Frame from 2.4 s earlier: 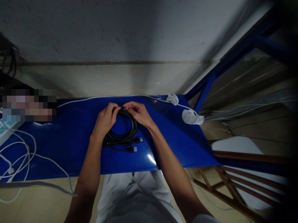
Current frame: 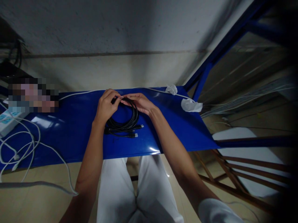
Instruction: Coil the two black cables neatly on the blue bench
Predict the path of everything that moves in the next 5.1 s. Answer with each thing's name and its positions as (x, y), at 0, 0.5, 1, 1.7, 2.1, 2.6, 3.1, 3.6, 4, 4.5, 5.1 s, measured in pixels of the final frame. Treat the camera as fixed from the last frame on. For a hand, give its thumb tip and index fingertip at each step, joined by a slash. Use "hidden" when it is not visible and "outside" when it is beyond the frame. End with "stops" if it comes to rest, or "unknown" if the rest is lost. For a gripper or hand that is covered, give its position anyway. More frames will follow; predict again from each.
left hand: (122, 97)/(121, 98) (121, 99)/(123, 99) (122, 98)/(124, 98) (123, 99)/(125, 97) (121, 99)/(124, 98) (121, 99)/(123, 101) (122, 99)/(122, 100) (119, 100)/(120, 98) (93, 134)/(96, 128) (115, 155)/(120, 153) (123, 137)/(124, 135)
right hand: (125, 97)/(123, 98) (121, 103)/(121, 101) (122, 101)/(120, 103) (122, 100)/(119, 96) (121, 101)/(120, 95) (121, 102)/(121, 95) (116, 143)/(114, 135) (113, 144)/(109, 137) (106, 144)/(106, 144) (125, 149)/(122, 149) (124, 126)/(122, 129)

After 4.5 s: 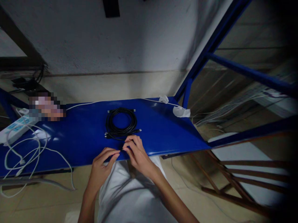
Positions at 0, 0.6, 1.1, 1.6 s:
left hand: (117, 154)/(121, 153) (124, 139)/(124, 137) (123, 138)/(125, 134) (92, 100)/(92, 103)
right hand: (126, 148)/(123, 148) (124, 130)/(123, 132) (123, 126)/(123, 126) (133, 106)/(134, 104)

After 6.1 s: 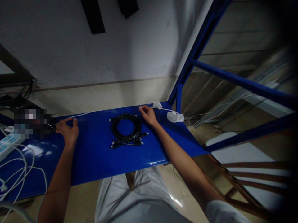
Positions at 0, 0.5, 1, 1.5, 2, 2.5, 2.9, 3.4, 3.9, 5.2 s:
coiled black cable: (126, 128) (126, 128) (126, 128) (126, 128) (126, 128) (132, 127) (134, 126) (135, 115) (108, 122) (103, 137)
coiled black cable: hidden hidden hidden hidden hidden hidden hidden hidden (117, 119) (107, 127)
left hand: (76, 120)/(72, 119) (76, 120)/(73, 119) (77, 120)/(74, 120) (77, 120)/(74, 119) (80, 120)/(76, 119) (81, 120)/(78, 119) (82, 120)/(79, 119) (82, 120)/(79, 118) (87, 118)/(88, 116) (97, 122)/(99, 119)
right hand: (139, 107)/(139, 110) (140, 106)/(140, 109) (142, 105)/(142, 108) (140, 104)/(140, 107) (127, 146)/(125, 137) (136, 140)/(133, 134) (139, 135)/(140, 135) (138, 123)/(138, 124) (114, 130)/(113, 132) (102, 146)/(105, 143)

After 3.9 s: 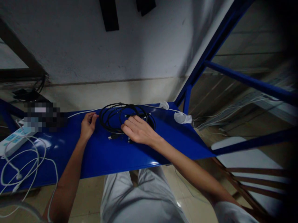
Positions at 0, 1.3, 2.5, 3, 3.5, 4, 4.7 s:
coiled black cable: (117, 120) (110, 134) (114, 137) stops
coiled black cable: (128, 118) (117, 125) (127, 124) stops
left hand: (96, 115)/(96, 113) (106, 119)/(108, 117) (115, 126)/(117, 123) (117, 128)/(117, 126) (116, 125)/(115, 126) (112, 121)/(112, 122) (114, 123)/(116, 122)
right hand: (125, 128)/(124, 130) (111, 143)/(114, 140) (120, 121)/(121, 122) (118, 125)/(120, 124) (115, 126)/(118, 121) (121, 123)/(114, 119) (118, 126)/(114, 125)

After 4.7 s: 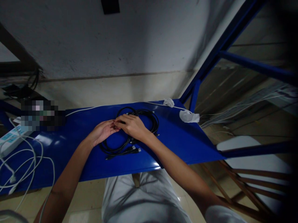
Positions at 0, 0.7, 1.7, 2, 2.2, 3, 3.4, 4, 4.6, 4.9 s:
coiled black cable: (115, 138) (115, 137) (116, 136) (117, 134) (115, 136) (104, 142) (113, 140) (115, 142) stops
coiled black cable: (127, 123) (127, 122) (132, 126) (134, 126) (134, 125) (151, 131) (155, 130) (158, 126) (161, 115) (166, 107)
coiled black cable: (146, 124) (146, 124) (146, 124) (146, 124) (145, 124) (156, 124) (159, 125) stops
left hand: (114, 122)/(117, 121) (115, 123)/(116, 121) (99, 116)/(100, 116) (119, 126)/(118, 120) (116, 123)/(116, 122) (105, 126)/(106, 123) (117, 128)/(120, 124) (126, 157)/(132, 151) (141, 146)/(145, 138) (142, 149)/(147, 142)
right hand: (119, 125)/(115, 124) (116, 126)/(118, 123) (133, 113)/(132, 108) (132, 114)/(132, 109) (131, 115)/(131, 109) (157, 115)/(153, 109) (164, 120)/(163, 109) (162, 139)/(159, 137) (160, 124)/(161, 121) (165, 111)/(170, 109)

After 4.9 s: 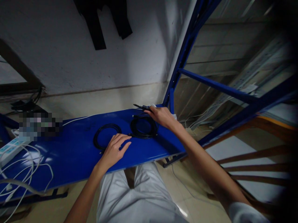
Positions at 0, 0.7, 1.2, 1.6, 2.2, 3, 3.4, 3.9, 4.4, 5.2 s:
coiled black cable: (146, 110) (120, 130) (101, 129) (90, 134) (107, 137) stops
coiled black cable: (144, 126) (144, 126) (144, 126) (144, 126) (144, 126) (143, 123) (144, 115) (115, 112) (103, 124) (110, 118)
left hand: (129, 143)/(133, 138) (99, 119)/(114, 118) (97, 117)/(98, 117) (88, 122)/(89, 120) (106, 125)/(106, 122) (99, 126)/(101, 123) (100, 127)/(101, 124) (103, 115)/(106, 112) (96, 116)/(97, 115) (97, 119)/(98, 119)
right hand: (145, 112)/(150, 111) (127, 146)/(130, 142) (100, 145)/(105, 136) (85, 157)/(94, 141) (124, 146)/(124, 133) (148, 132)/(147, 131) (149, 128)/(142, 125) (121, 125)/(114, 123) (108, 137)/(104, 131) (109, 131)/(112, 131)

